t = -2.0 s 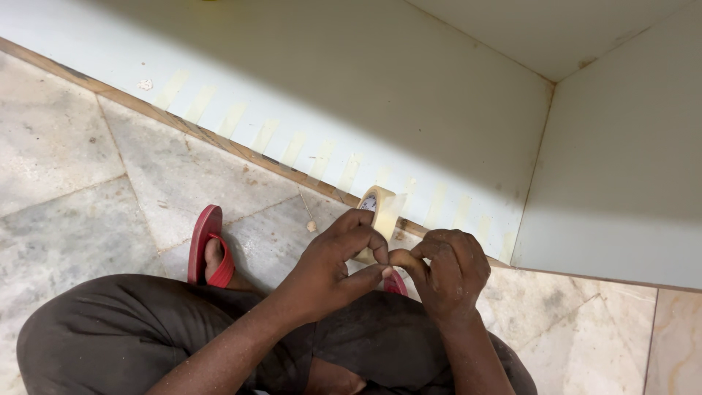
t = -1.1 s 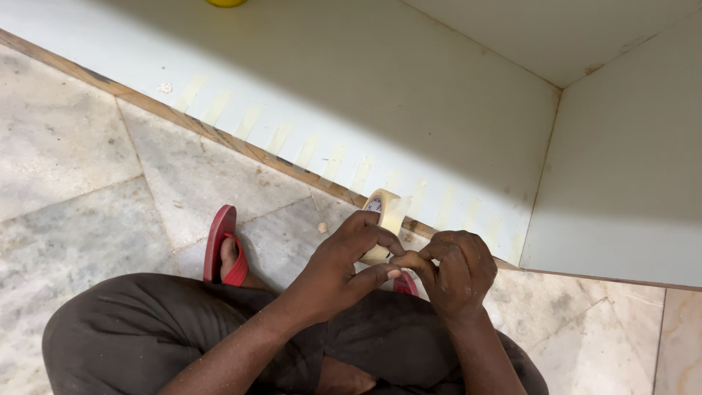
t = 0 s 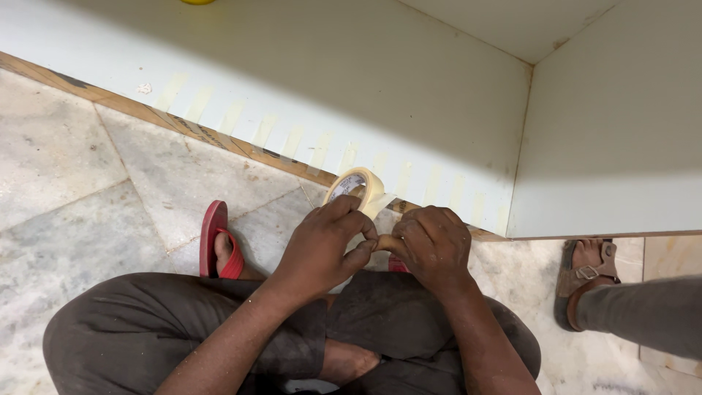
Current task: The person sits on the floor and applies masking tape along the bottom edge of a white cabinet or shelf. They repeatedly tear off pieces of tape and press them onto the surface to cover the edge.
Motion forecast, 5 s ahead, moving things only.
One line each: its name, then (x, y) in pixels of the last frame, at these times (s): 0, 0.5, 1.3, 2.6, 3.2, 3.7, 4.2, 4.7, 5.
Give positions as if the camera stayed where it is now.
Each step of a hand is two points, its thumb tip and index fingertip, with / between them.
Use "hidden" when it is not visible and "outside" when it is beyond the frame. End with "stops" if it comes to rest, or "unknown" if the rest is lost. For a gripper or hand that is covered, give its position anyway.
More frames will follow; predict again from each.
roll of masking tape: (355, 195) (368, 198) (364, 197) (377, 209) (382, 216) (381, 215) (352, 195) (364, 216) (342, 228)
left hand: (368, 249)/(366, 236) (368, 245)/(363, 234) (392, 262)/(391, 241) (397, 257)/(377, 244) (393, 259)/(385, 234) (397, 261)/(383, 235) (383, 246)/(377, 221) (382, 272)/(378, 261) (342, 260)/(348, 254)
right hand: (372, 244)/(402, 234) (373, 238)/(406, 231) (388, 252)/(393, 239) (382, 250)/(389, 247) (382, 246)/(383, 240) (384, 242)/(391, 249) (375, 238)/(380, 230) (372, 266)/(367, 256) (359, 293)/(356, 282)

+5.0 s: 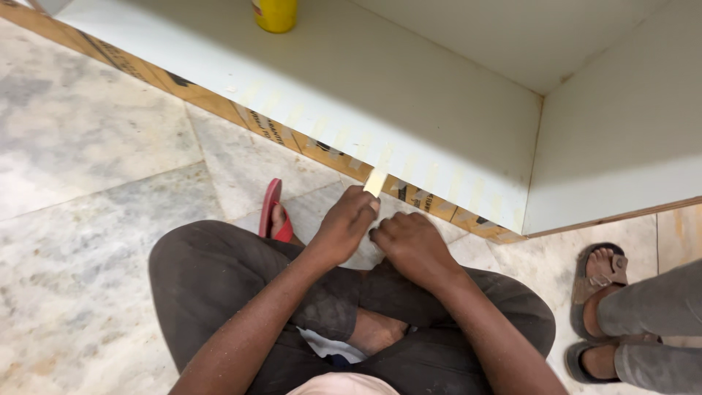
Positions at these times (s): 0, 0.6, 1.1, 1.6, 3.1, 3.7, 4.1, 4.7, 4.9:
roll of masking tape: (374, 187) (351, 215) (233, 242) (166, 164) (47, 157) (172, 117) (184, 95) (192, 107) (198, 111)
left hand: (373, 211)/(377, 210) (348, 245)/(346, 213) (208, 233)/(195, 223) (153, 376)/(137, 387) outside (162, 155)/(131, 129) (172, 98)/(162, 104) (107, 70)/(97, 66) (97, 61)/(85, 57)
right hand: (384, 245)/(381, 236) (357, 236)/(380, 201) (249, 251)/(237, 234) (169, 160)/(176, 174) (39, 160)/(73, 170) (173, 119)/(172, 127) (178, 100)/(186, 103) (188, 111)/(198, 118) (193, 115)/(205, 122)

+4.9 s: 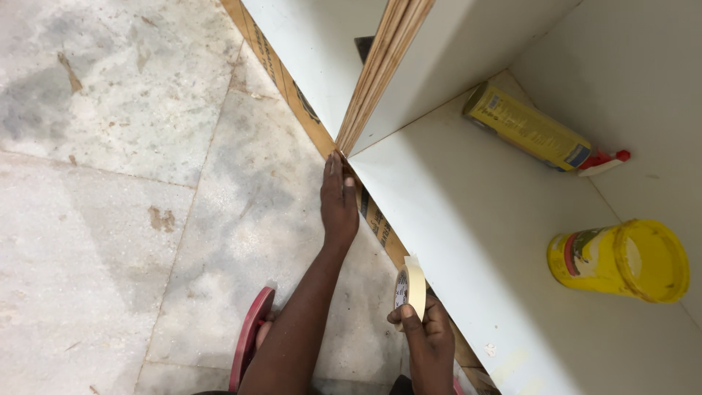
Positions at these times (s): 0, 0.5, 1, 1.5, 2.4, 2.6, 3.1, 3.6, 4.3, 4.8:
roll of masking tape: (410, 293) (412, 295) (402, 288) (418, 289) (493, 314) (486, 321) (440, 314) (415, 271) (402, 185) (408, 170)
left hand: (350, 175)/(335, 153) (361, 163)/(333, 144) (358, 164)/(331, 148) (390, 220)/(351, 205) (386, 276)/(385, 267) (408, 301)/(409, 300) (363, 270)/(363, 261) (378, 233)/(398, 235) (363, 189)/(366, 193) (370, 190)/(373, 192)
right hand: (407, 304)/(406, 302) (409, 308)/(409, 302) (397, 300)/(399, 296) (421, 296)/(417, 291) (506, 330)/(500, 311) (501, 334)/(492, 317) (439, 347)/(435, 322) (424, 292)/(423, 271) (394, 196)/(400, 181) (386, 184)/(396, 182)

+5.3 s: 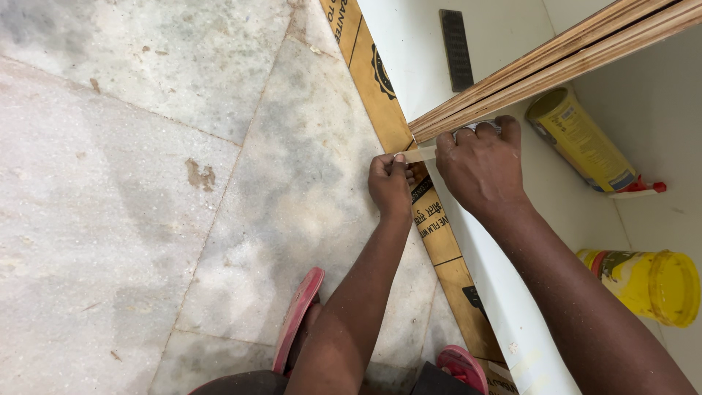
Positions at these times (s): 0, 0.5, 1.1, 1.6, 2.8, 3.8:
roll of masking tape: (483, 128) (486, 126) hidden hidden hidden (530, 151)
left hand: (400, 156)/(402, 158) (402, 154)/(392, 154) (404, 146)/(407, 171) (401, 147)/(405, 166) (428, 133)/(369, 119) (439, 132)/(372, 113)
right hand: (449, 146)/(456, 152) (445, 145)/(455, 152) (456, 143)/(460, 137) (461, 143)/(460, 138) (433, 131)/(440, 131) (513, 147)/(526, 140)

